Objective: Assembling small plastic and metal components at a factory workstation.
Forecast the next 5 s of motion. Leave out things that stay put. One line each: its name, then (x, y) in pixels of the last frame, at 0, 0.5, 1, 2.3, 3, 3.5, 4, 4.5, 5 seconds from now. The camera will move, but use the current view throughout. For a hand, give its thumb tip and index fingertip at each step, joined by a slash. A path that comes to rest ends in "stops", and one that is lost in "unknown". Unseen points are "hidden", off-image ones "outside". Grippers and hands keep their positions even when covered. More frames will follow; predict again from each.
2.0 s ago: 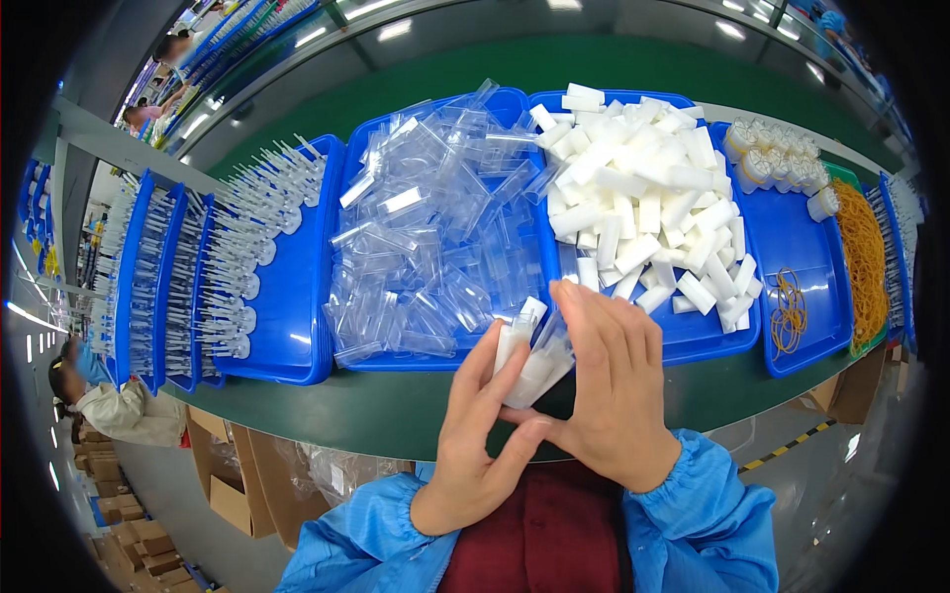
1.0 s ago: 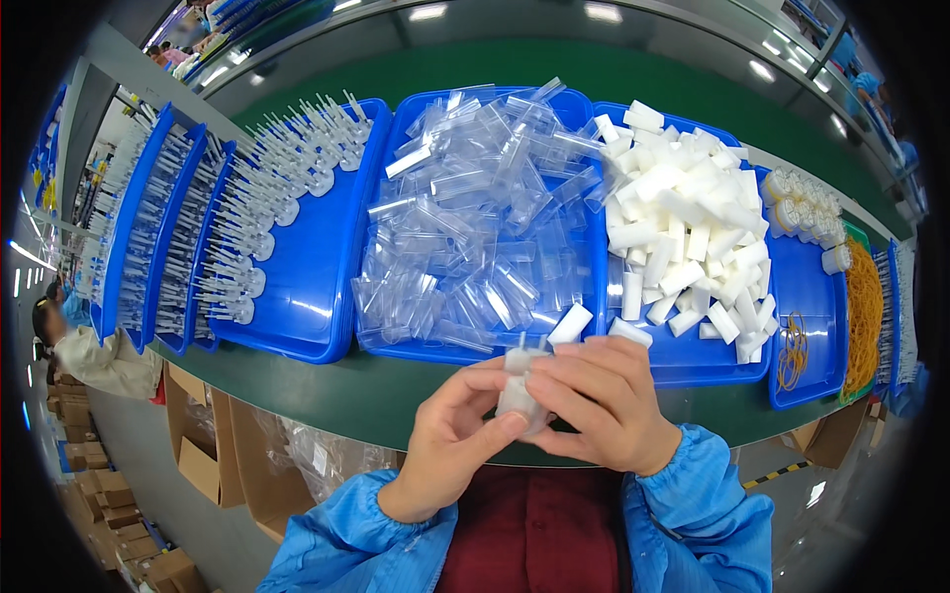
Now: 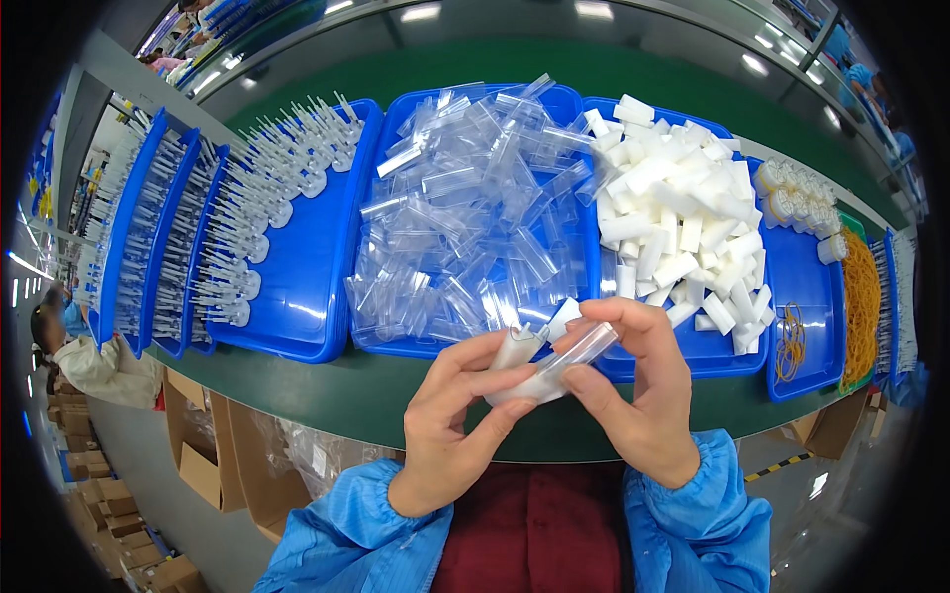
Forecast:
white cylindrical multi-segment assembly: (522, 374) (540, 378) (547, 370) (633, 445) (617, 423) (644, 396) (615, 443) (626, 489) (600, 426)
clear plastic sleeve: (585, 350) (586, 378) (575, 352) hidden hidden hidden hidden hidden hidden
yellow rubber band: hidden hidden hidden hidden (799, 312) (659, 402) (576, 442) (647, 403) (610, 437)
left hand: (526, 405)/(526, 368) (531, 402)/(534, 371) (528, 395)/(531, 358) (608, 446)/(622, 422) (621, 452)/(613, 423) (655, 417)/(634, 398) (611, 476)/(611, 441) (626, 495)/(648, 436) (606, 463)/(603, 423)
right hand: (566, 375)/(588, 307) (572, 390)/(588, 359) (562, 383)/(575, 325) (587, 457)/(605, 396) (809, 324)/(814, 315) (681, 409)/(679, 396) (605, 471)/(616, 383) (665, 349)/(693, 274) (614, 498)/(626, 455)

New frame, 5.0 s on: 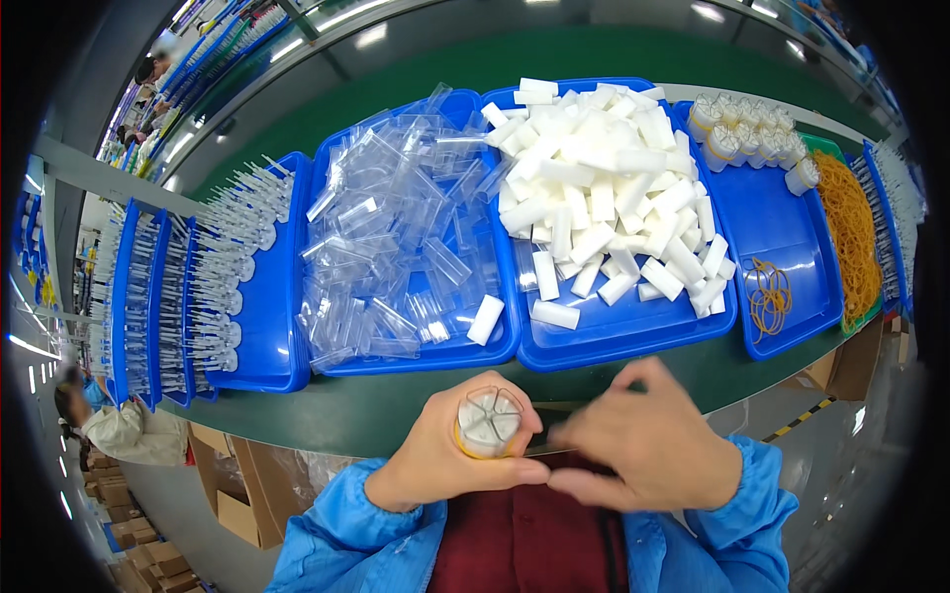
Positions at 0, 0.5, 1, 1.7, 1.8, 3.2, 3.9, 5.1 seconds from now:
white cylindrical multi-segment assembly: (488, 421) (501, 424) (568, 402) (554, 422) (553, 424) (794, 163) (775, 174) (775, 174)
yellow rubber band: (543, 428) (556, 418) (547, 405) (553, 421) (552, 422) hidden hidden hidden
white pronged plastic base: hidden hidden hidden hidden hidden hidden (259, 244) (471, 414)
white foam piece: (485, 319) (485, 319) (485, 319) (485, 319) (485, 319) (485, 319) (485, 319) (538, 312)
left hand: (537, 455)/(535, 415) (561, 436)/(503, 338) (543, 441)/(519, 340) (546, 478)/(538, 374) (547, 476)/(539, 373) (521, 431)/(522, 369) (266, 256)/(260, 241) (469, 436)/(471, 417)
right hand: (557, 491)/(569, 445) (559, 475)/(538, 336) (548, 431)/(554, 399) (565, 469)/(562, 375) (566, 471)/(561, 376) (792, 169)/(804, 152) (599, 330)/(551, 311) (548, 298)/(534, 272)

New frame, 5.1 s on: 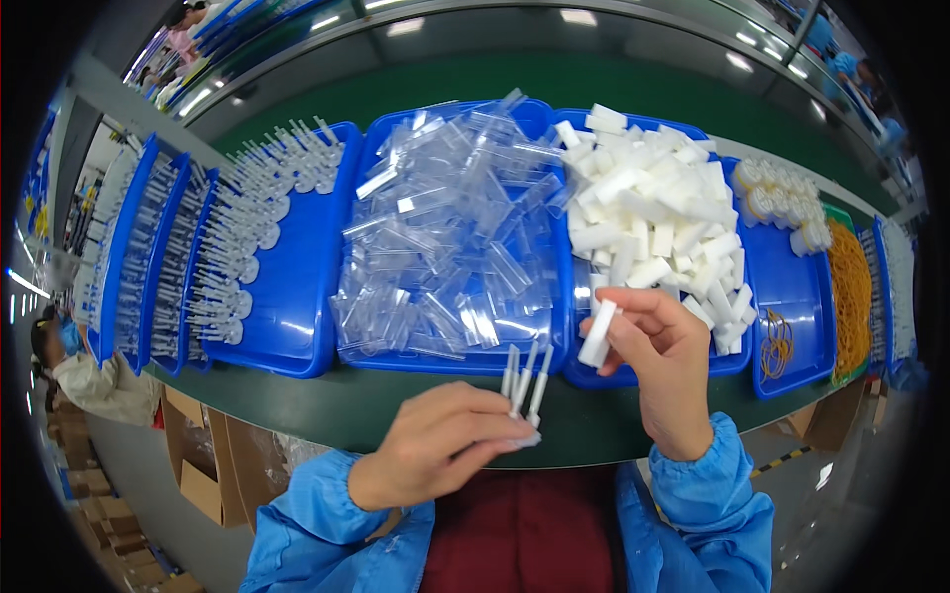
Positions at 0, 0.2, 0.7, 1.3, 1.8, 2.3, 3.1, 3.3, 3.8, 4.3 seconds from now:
white pronged plastic base: (521, 423) (548, 432) (538, 425) (523, 398) (559, 418) (553, 417) (530, 409) (533, 410) (542, 421) (550, 424)
white foam piece: (598, 332) (587, 356) (569, 405) (542, 371) (586, 404) (597, 396) (556, 382) (556, 379) (570, 394) (582, 404)
white foam piece: (598, 335) (598, 335) (598, 335) (591, 337) (605, 329) (584, 377) (542, 374) (536, 369) (550, 380) (556, 382)
white foam piece: hidden hidden (664, 318) (664, 318) (664, 318) (664, 318) (664, 318) (656, 323) (630, 336) (601, 360)
left hand: (512, 444)/(526, 425) (537, 455)/(556, 435) (529, 439)/(540, 421) (519, 414)/(527, 390) (535, 448)/(575, 433) (529, 446)/(572, 429) (511, 418)/(518, 406) (518, 418)/(531, 411) (526, 431)/(549, 426) (536, 436)/(556, 430)
right hand: (611, 320)/(598, 294) (606, 345)/(599, 316) (583, 410)/(578, 372) (608, 353)/(597, 324) (617, 326)/(614, 296) (597, 364)/(586, 351) (631, 373)/(621, 336) (670, 343)/(660, 313) (631, 329)/(629, 298) (613, 347)/(605, 326)

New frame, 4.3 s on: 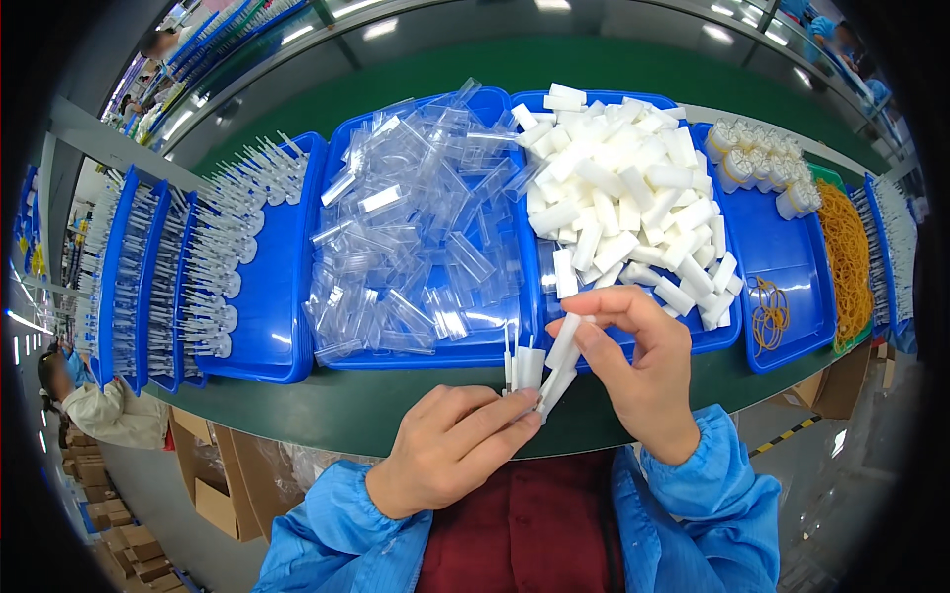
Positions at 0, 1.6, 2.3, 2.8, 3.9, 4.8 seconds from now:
white pronged plastic base: (525, 412) (500, 404) (502, 379) (512, 385) (509, 408) (501, 390)
white foam piece: (557, 390) (514, 371) (521, 350) hidden hidden hidden
white foam piece: (528, 369) (481, 363) (479, 349) (490, 348) (492, 358) (483, 344)
white foam piece: (566, 342) (500, 368) (506, 347) hidden hidden hidden
white foam piece: hidden hidden (596, 323) (531, 362) (528, 381) hidden
white foam piece: hidden hidden hidden (641, 304) (641, 304) (525, 361)
left hand: (514, 425)/(530, 418) (487, 414)/(487, 401) (487, 409)/(512, 379) (499, 412)/(525, 390) (490, 413)/(499, 397) (493, 411)/(510, 389)
right hand: (582, 329)/(572, 308) (574, 350)/(557, 329) (595, 327)/(599, 288) (543, 370)/(525, 331) (552, 366)/(540, 335) (528, 380)/(527, 337)

